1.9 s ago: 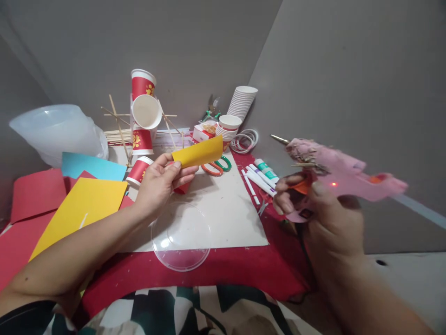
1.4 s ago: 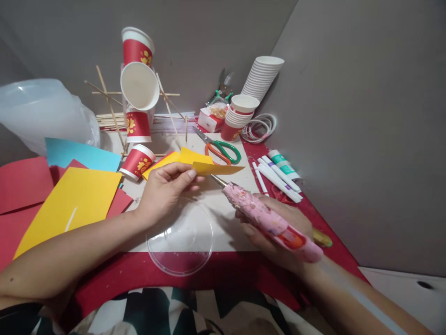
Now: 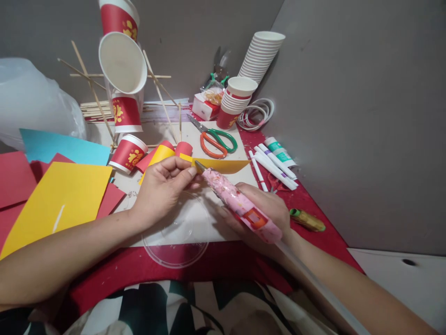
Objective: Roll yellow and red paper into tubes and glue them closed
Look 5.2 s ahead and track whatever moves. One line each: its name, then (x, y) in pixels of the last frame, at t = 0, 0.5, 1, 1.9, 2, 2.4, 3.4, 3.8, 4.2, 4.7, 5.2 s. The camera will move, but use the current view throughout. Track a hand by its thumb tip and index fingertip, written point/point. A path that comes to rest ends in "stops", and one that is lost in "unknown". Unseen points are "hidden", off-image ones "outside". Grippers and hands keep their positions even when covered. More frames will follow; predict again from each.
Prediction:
small curled yellow paper sheet: (216, 165) (215, 165) (215, 165) (215, 165) (215, 165) (215, 165) (215, 161) (216, 160) (214, 158) (209, 159) (209, 158)
pink hot glue gun: (240, 204) (238, 203) (238, 203) (238, 203) (238, 204) (240, 203) (245, 200) (247, 199) (250, 197) (253, 195) (258, 192)
left hand: (208, 168)/(196, 172) (209, 169)/(196, 172) (210, 169)/(196, 171) (209, 169)/(197, 171) (209, 169)/(197, 171) (208, 169)/(196, 171) (200, 164)/(190, 168) (197, 164)/(189, 166) (197, 162)/(188, 166) (192, 162)/(186, 164) (191, 160)/(183, 162)

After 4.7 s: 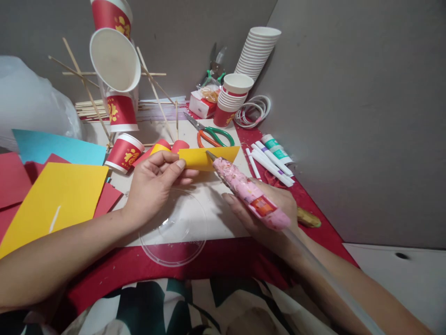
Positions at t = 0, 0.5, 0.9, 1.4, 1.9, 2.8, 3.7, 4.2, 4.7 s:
small curled yellow paper sheet: (205, 157) (204, 156) (205, 155) (204, 154) (203, 153) (202, 151) (200, 123) (218, 123) (235, 160)
pink hot glue gun: (249, 193) (253, 190) (258, 188) (265, 185) (271, 181) (276, 177) (242, 177) (223, 186) (219, 197)
left hand: (188, 160)/(181, 163) (187, 159)/(179, 161) (187, 157)/(179, 160) (183, 157)/(177, 158) (182, 156)/(173, 156) (183, 153)/(172, 155) (168, 129)/(155, 134) (166, 137)/(153, 136) (207, 183)/(206, 181)
right hand: (226, 194)/(225, 194) (226, 192)/(224, 185) (232, 189)/(242, 205) (234, 188)/(237, 198) (240, 184)/(247, 199) (244, 178)/(258, 201) (227, 185)/(242, 188) (228, 191)/(230, 184) (258, 158)/(245, 169)

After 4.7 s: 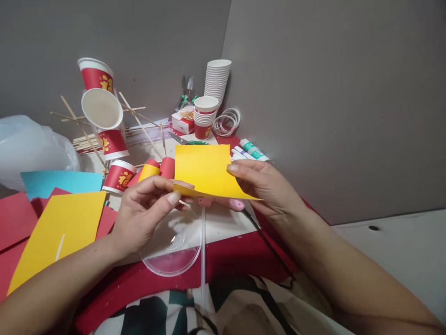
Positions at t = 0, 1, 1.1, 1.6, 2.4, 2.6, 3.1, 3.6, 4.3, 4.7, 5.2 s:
small curled yellow paper sheet: (204, 171) (209, 191) (210, 191) (205, 190) (195, 184) (194, 181) (195, 180) (198, 182) (201, 180) stops
left hand: (181, 193)/(181, 192) (187, 196)/(181, 200) (188, 197)/(183, 199) (184, 193)/(180, 199) (178, 187)/(172, 193) (179, 189)/(173, 195) (185, 191)/(177, 196) (188, 192)/(179, 198) (193, 201)/(196, 201) (180, 184)/(184, 198) (183, 185)/(191, 190)
right hand: (224, 166)/(219, 176) (238, 183)/(242, 179) (237, 183)/(239, 178) (237, 190)/(232, 185) (228, 206)/(216, 189) (223, 192)/(215, 183) (216, 185)/(221, 161) (219, 182)/(229, 152) (221, 179)/(230, 152) (227, 179)/(233, 152) (220, 185)/(228, 161)

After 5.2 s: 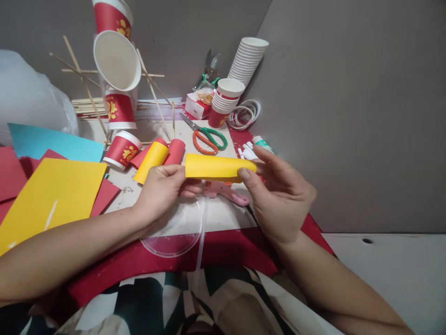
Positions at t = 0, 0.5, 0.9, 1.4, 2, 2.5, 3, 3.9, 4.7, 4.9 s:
small curled yellow paper sheet: (217, 168) (222, 163) (221, 163) (214, 156) (223, 157) (223, 159) (215, 186) (216, 191) (230, 163) (229, 161)
left hand: (194, 168)/(202, 174) (196, 166)/(210, 173) (213, 176)/(213, 181) (197, 158)/(196, 166) (201, 162)/(197, 166) (203, 167)/(198, 172) (213, 193)/(215, 165) (214, 207)/(234, 175) unknown
right hand: (238, 173)/(255, 148) (241, 167)/(259, 143) (242, 167)/(257, 144) (265, 159)/(260, 147) (261, 159)/(250, 170) (250, 169)/(253, 175) (230, 188)/(230, 199) (233, 196)/(225, 195) (255, 157)/(246, 163) (254, 155)/(245, 164)

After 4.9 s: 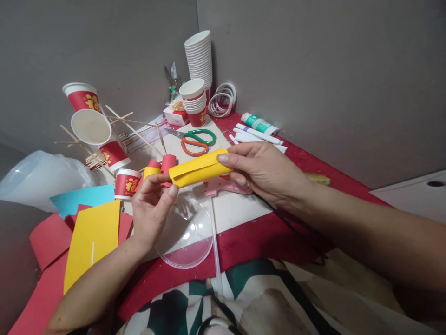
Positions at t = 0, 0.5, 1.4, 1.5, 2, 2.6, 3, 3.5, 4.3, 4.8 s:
small curled yellow paper sheet: (199, 168) (189, 179) (195, 174) (195, 174) (195, 177) (193, 176) (198, 179) (197, 182) (193, 177) (187, 186)
left hand: (174, 185)/(171, 179) (188, 184)/(193, 188) (185, 188)/(186, 183) (183, 188)/(184, 182) (178, 186)/(181, 185) (179, 185)/(183, 182) (184, 189)/(190, 191) (193, 191)/(194, 189) (178, 189)/(181, 190) (192, 194)/(190, 195)
right hand: (211, 157)/(217, 164) (198, 183)/(206, 180) (201, 178)/(202, 179) (201, 177)/(200, 177) (200, 182)/(199, 177) (200, 179)/(199, 180) (196, 190)/(205, 196) (194, 193)/(206, 198) (198, 187)/(210, 192) (192, 202)/(192, 197)

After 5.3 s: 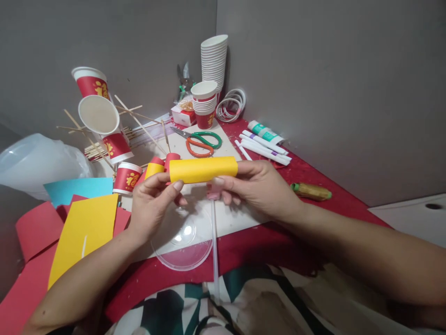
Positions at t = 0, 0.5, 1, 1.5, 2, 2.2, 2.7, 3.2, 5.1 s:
small curled yellow paper sheet: (203, 169) (203, 169) (184, 174) (205, 221) (194, 226) (194, 227) (178, 188) (160, 162) (181, 163)
left hand: (184, 183)/(180, 180) (184, 191)/(177, 173) (168, 175)/(170, 180) (190, 197)/(190, 200) (201, 202)/(200, 199) (204, 204)/(205, 200) (169, 172)/(172, 177) (149, 165)/(155, 173) (177, 181)/(184, 180)
right hand: (209, 183)/(209, 181) (217, 173)/(215, 175) (223, 167)/(223, 182) (211, 202)/(196, 183) (207, 204)/(207, 201) (203, 206)/(205, 203) (223, 190)/(222, 175) (225, 189)/(229, 181) unknown

